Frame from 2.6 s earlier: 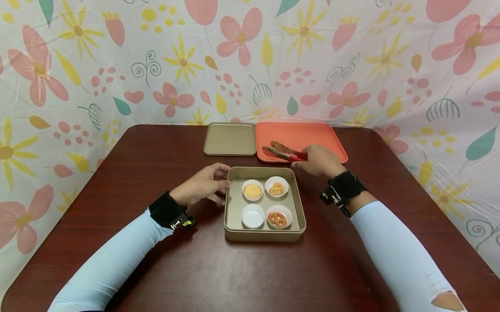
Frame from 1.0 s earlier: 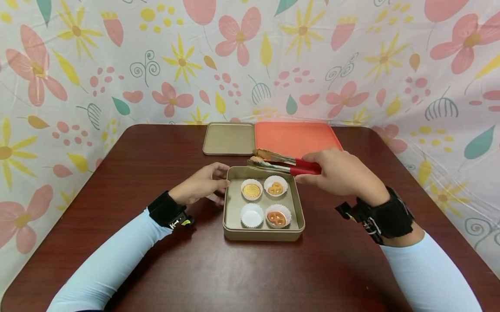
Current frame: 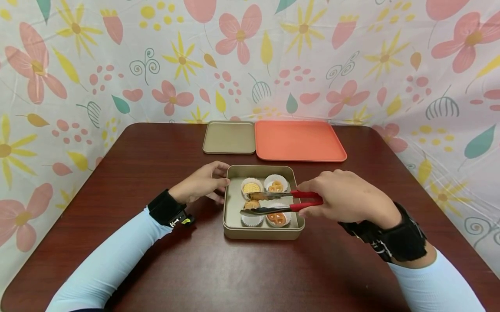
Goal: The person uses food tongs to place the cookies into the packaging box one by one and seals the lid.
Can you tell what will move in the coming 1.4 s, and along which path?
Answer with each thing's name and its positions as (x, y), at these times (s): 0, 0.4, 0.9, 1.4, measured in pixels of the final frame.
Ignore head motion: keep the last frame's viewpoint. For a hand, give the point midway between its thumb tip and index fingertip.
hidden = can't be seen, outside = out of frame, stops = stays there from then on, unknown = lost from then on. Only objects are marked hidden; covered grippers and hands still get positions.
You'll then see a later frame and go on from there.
red-handled metal tongs: (296, 201) (295, 205) (294, 187) hidden
chocolate chip cookie: (252, 205) (250, 214) (249, 218) (249, 218)
right hand: (305, 205) (304, 209) (305, 194) unknown

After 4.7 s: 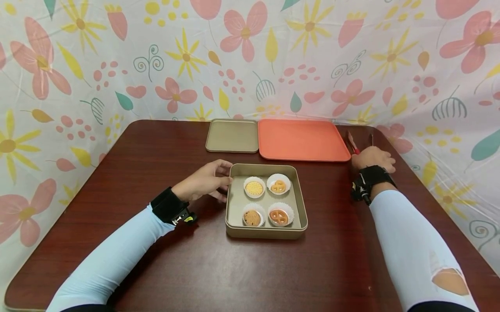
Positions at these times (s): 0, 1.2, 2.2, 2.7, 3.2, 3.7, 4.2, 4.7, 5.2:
square gold tin lid: (232, 136) (232, 136) (232, 136) (232, 136) (232, 136) (234, 137) (232, 135) (234, 129) (250, 128)
left hand: (241, 174) (237, 169) (211, 139) (211, 137) (215, 141) (214, 139) (210, 139) (213, 136) (226, 134)
right hand: (370, 158) (367, 164) (346, 139) (335, 135) (321, 136) (316, 138) (308, 135) (305, 134) (300, 131)

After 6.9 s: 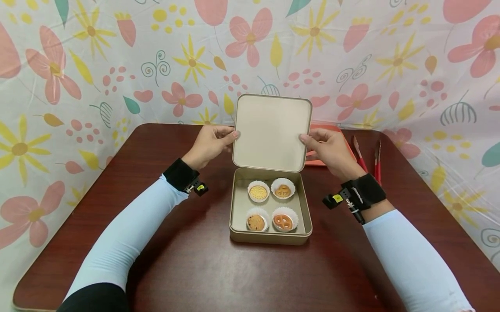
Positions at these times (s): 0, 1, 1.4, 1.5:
square gold tin lid: (271, 133) (276, 138) (272, 149) hidden

